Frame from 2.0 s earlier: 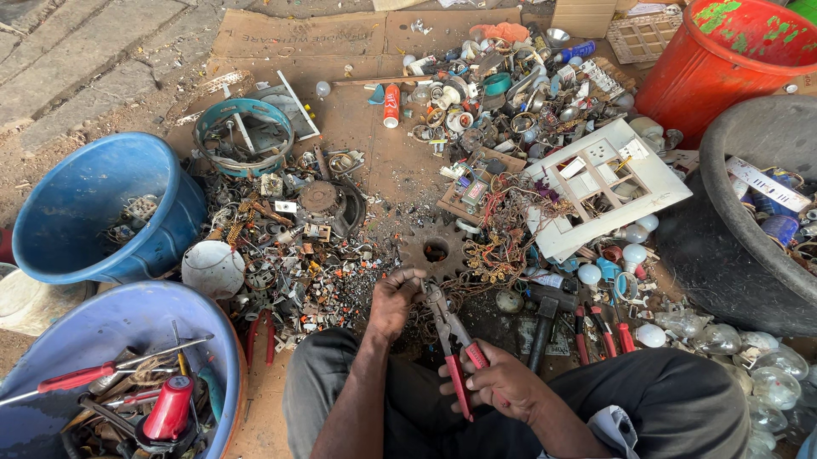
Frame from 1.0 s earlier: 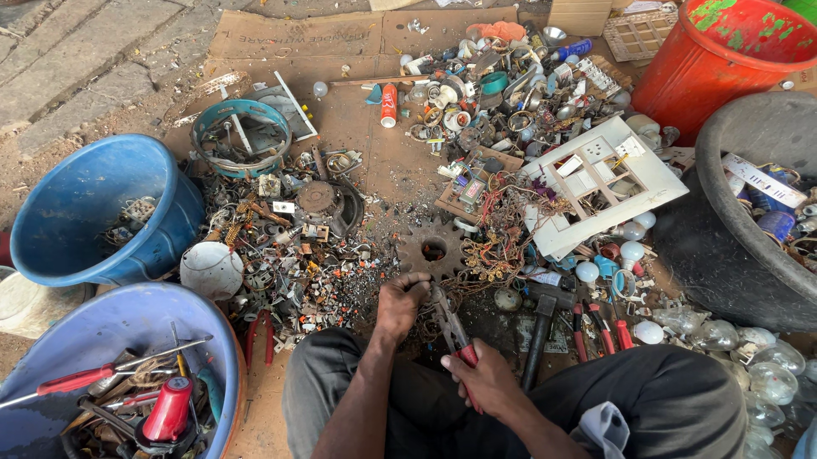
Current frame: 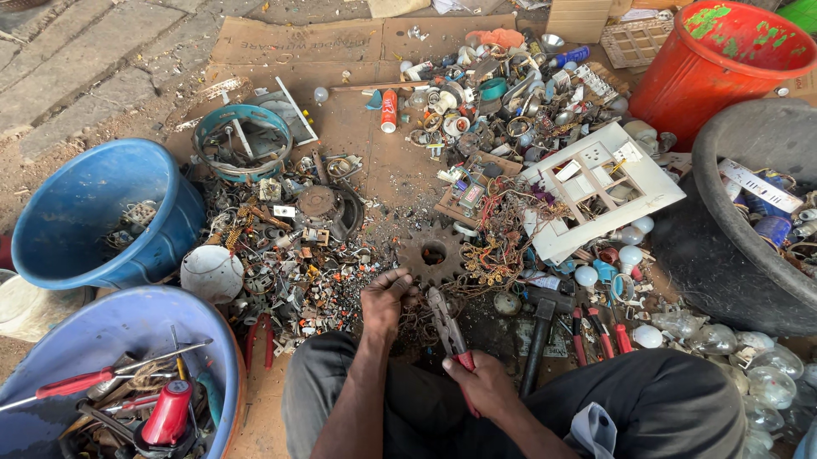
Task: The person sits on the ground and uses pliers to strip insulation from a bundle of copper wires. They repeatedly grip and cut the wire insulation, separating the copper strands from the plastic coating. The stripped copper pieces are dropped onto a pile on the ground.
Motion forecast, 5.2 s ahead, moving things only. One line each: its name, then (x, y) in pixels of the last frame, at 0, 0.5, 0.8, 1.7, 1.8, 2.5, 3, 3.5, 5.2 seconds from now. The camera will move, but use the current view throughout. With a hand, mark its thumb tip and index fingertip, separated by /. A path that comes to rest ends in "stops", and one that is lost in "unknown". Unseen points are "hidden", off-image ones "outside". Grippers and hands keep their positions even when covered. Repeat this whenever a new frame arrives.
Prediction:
red-handled pliers: (454, 343) (445, 344) (446, 346) (451, 343) (451, 343) (446, 349) (472, 331) (460, 380) (466, 384)
small wire piece with metal terminal: (415, 283) (418, 284) (418, 286) (434, 284) (434, 286) (422, 287) (387, 282) (406, 284) hidden
left hand: (406, 277)/(407, 270) (418, 284)/(417, 276) (421, 286)/(420, 278) (434, 285)/(435, 278) (431, 285)/(435, 280) (424, 286)/(425, 280) (393, 276)/(393, 272) (406, 283)/(409, 272) (410, 295)/(406, 284)
right hand: (446, 360)/(454, 376) (442, 374)/(446, 367) (443, 373)/(446, 362) (437, 356)/(443, 374) (437, 359)/(444, 377) (442, 363)/(442, 365) (460, 338)/(449, 342) (461, 395)/(478, 393) unknown

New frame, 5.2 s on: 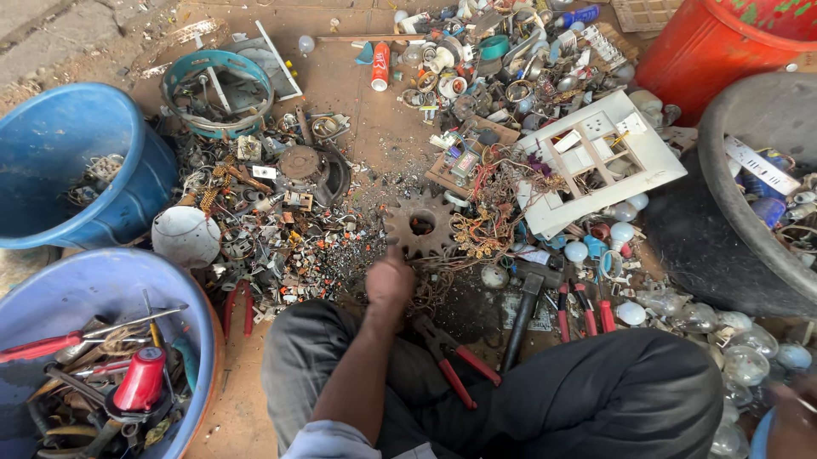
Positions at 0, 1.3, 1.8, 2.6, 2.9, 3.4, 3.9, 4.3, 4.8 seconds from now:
red-handled pliers: (451, 354) (473, 333) (465, 341) (438, 338) (434, 343) (436, 349) (426, 349) stops
left hand: (399, 265)/(395, 254) (444, 282)/(436, 286) (436, 280)/(433, 280) (411, 277)/(424, 279) (400, 264)/(405, 268) (413, 262)/(419, 265) (423, 281)/(432, 283) (428, 280)/(427, 283) (410, 281)/(415, 280)

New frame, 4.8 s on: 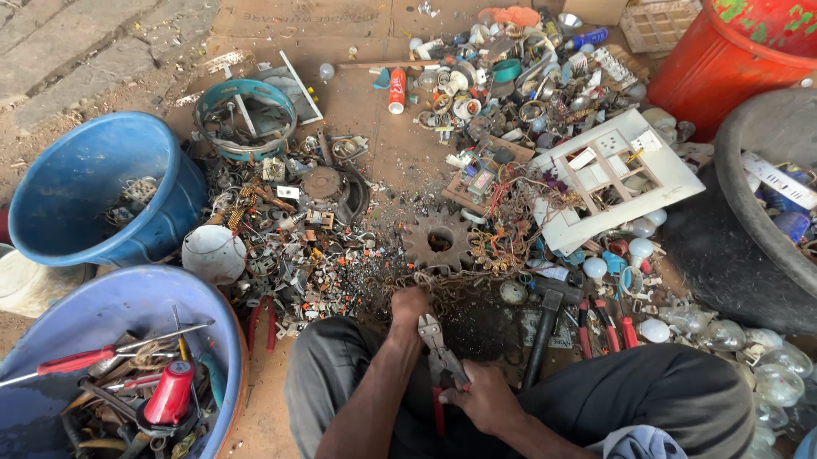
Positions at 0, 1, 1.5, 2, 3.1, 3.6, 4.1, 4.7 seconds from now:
red-handled pliers: (442, 365) (435, 374) (451, 371) (457, 346) (462, 348) (468, 344) (464, 338) (461, 365)
left hand: (425, 298)/(429, 296) (435, 303)/(443, 303) (426, 276)/(429, 283) (430, 278)/(439, 283) (430, 286)/(440, 289) (434, 288)/(438, 286) (432, 284)/(439, 282) (415, 277)/(428, 271)
right hand: (440, 400)/(465, 389) (426, 404)/(423, 403) (444, 398)/(444, 400) (456, 372)/(441, 348) (456, 369)/(451, 348) (460, 356)/(460, 331) (452, 344)/(464, 356) (458, 376)/(461, 385)

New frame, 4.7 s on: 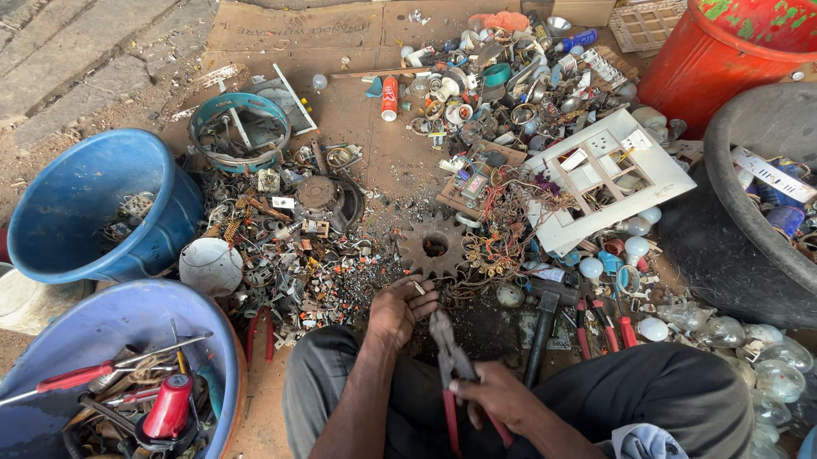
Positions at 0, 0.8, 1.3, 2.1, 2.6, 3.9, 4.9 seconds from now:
red-handled pliers: (457, 370) (477, 358) (514, 343) (493, 340) (470, 346) (523, 311) (473, 343)
left hand: (408, 283)/(421, 276) (582, 322)/(584, 311) (526, 291)/(519, 277) (473, 297)/(459, 299) (443, 302)/(445, 297) (468, 300)/(469, 299) (430, 290)/(429, 291)
right hand: (454, 381)/(457, 390) (490, 337)/(487, 335) (498, 334)/(502, 331) (481, 342)/(479, 336) (469, 373)/(458, 336) (519, 338)/(516, 302) (484, 380)/(470, 322)

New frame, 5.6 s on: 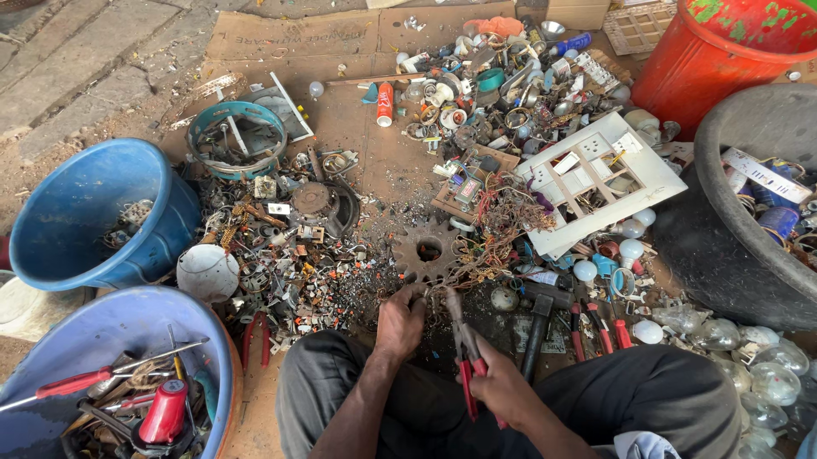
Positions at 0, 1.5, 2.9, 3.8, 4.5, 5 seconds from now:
red-handled pliers: (467, 349) (464, 354) (444, 357) (458, 326) (480, 313) (476, 329)
left hand: (421, 300)/(424, 289) (420, 302)/(428, 300) (412, 291)/(417, 287) (407, 301)/(418, 298) (457, 327)/(453, 313) (423, 296)/(424, 293)
right hand: (470, 383)/(467, 326) (472, 384)/(458, 330) (445, 379)/(451, 373) (452, 340)/(445, 330) (476, 338)/(467, 300) (470, 353)/(467, 327)

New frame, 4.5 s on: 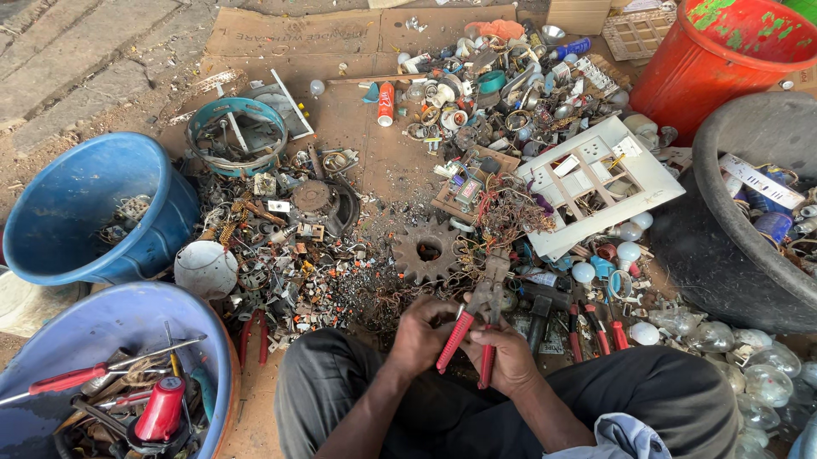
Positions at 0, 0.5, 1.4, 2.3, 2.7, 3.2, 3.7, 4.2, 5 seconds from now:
red-handled pliers: (480, 312) (475, 328) (451, 356) (467, 310) (469, 328) (535, 302) (526, 309) (527, 324) (484, 311)
left hand: (457, 326)/(453, 312) (422, 295)/(423, 293) (417, 297)/(422, 294) (431, 305)/(437, 309) (383, 287)/(389, 293) (456, 305)/(457, 307) (401, 293)/(398, 287) (476, 307)/(474, 314) (423, 287)/(432, 297)
right hand: (475, 337)/(467, 299) (469, 351)/(466, 326) (462, 380)/(443, 346) (456, 332)/(468, 299) (457, 335)/(465, 307) (543, 295)/(527, 298) (514, 303)/(516, 297) (530, 309)/(518, 306) (487, 324)/(484, 310)

